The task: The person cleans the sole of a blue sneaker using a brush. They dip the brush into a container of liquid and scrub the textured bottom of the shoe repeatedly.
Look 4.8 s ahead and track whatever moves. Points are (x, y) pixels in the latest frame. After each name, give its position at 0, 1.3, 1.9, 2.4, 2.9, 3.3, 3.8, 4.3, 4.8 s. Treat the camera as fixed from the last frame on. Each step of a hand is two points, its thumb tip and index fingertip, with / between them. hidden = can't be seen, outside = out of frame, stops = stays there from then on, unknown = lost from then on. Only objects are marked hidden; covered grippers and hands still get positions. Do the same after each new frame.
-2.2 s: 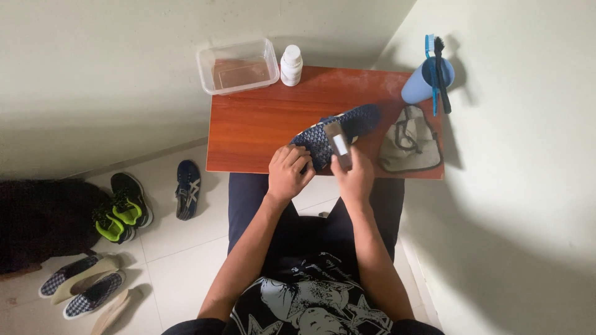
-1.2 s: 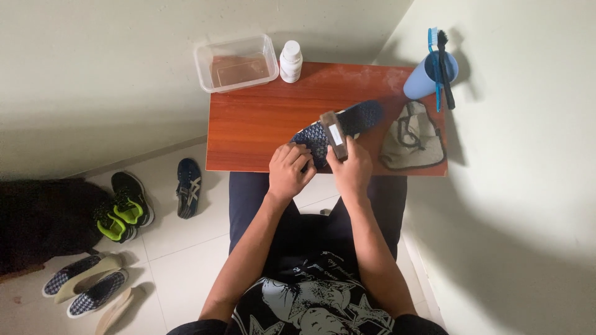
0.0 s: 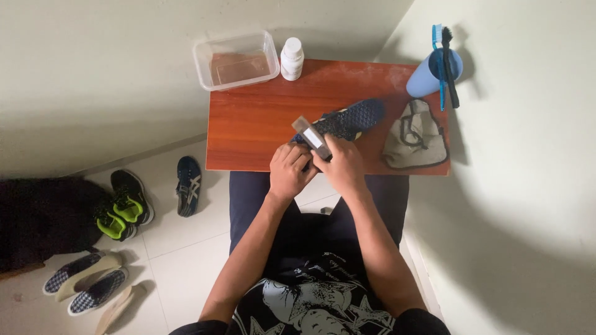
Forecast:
brown scrub brush with white label: (312, 139) (344, 134) (335, 147) (335, 147) (342, 135) (330, 154) (313, 139) (312, 136) (312, 132)
right hand: (310, 153)/(324, 141) (338, 146)/(351, 144) (327, 161)/(342, 156) (328, 160)/(341, 161) (334, 147)/(348, 146) (327, 164)/(340, 166) (310, 154)/(325, 147) (313, 152)/(326, 141) (307, 147)/(322, 148)

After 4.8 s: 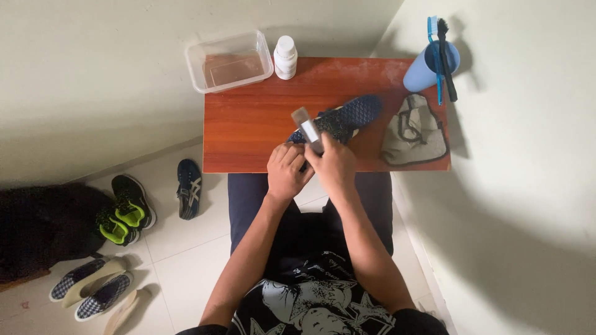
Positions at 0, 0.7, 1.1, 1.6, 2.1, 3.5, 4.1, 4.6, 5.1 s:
brown scrub brush with white label: (308, 130) (330, 124) (313, 141) (322, 151) (322, 155) (334, 120) (321, 127) (319, 126) (309, 132)
right hand: (304, 145)/(319, 146) (325, 138)/(338, 137) (310, 157)/(323, 156) (318, 165)/(333, 164) (319, 167)/(331, 169) (327, 135)/(346, 123) (317, 138)/(331, 130) (315, 139)/(330, 129) (307, 147)/(320, 138)

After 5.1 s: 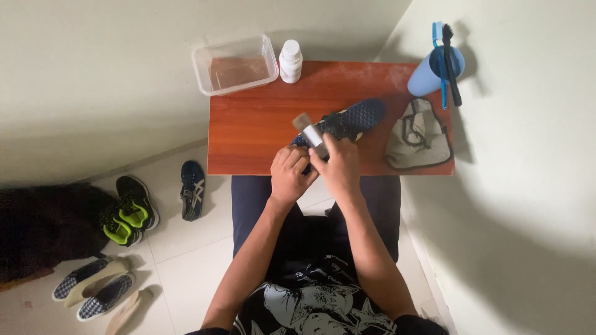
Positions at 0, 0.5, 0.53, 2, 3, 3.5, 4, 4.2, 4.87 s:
brown scrub brush with white label: (312, 136) (317, 134) (310, 140) (322, 160) (334, 146) (333, 128) (330, 127) (314, 141) (334, 134)
right hand: (310, 151)/(323, 142) (313, 149)/(326, 141) (311, 151)/(324, 141) (317, 173)/(329, 158) (331, 158)/(341, 157) (326, 144)/(342, 136) (325, 142)/(339, 135) (311, 155)/(325, 143) (327, 150)/(341, 143)

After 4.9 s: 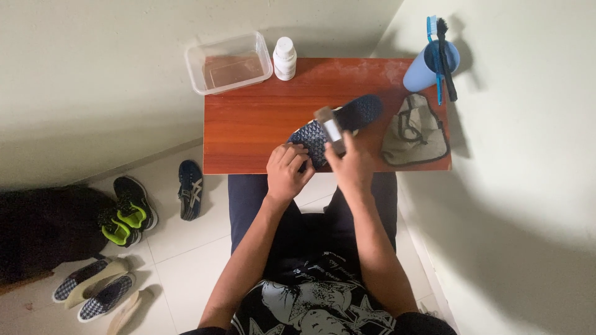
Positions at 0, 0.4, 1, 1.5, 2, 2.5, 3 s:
brown scrub brush with white label: (332, 130) (320, 152) (322, 160) (321, 163) (323, 164) (332, 127) (337, 155)
right hand: (324, 147)/(339, 139) (316, 165)/(331, 154) (318, 173)/(331, 163) (317, 177)/(331, 167) (318, 178)/(333, 167) (326, 142)/(341, 137) (330, 170)/(347, 167)

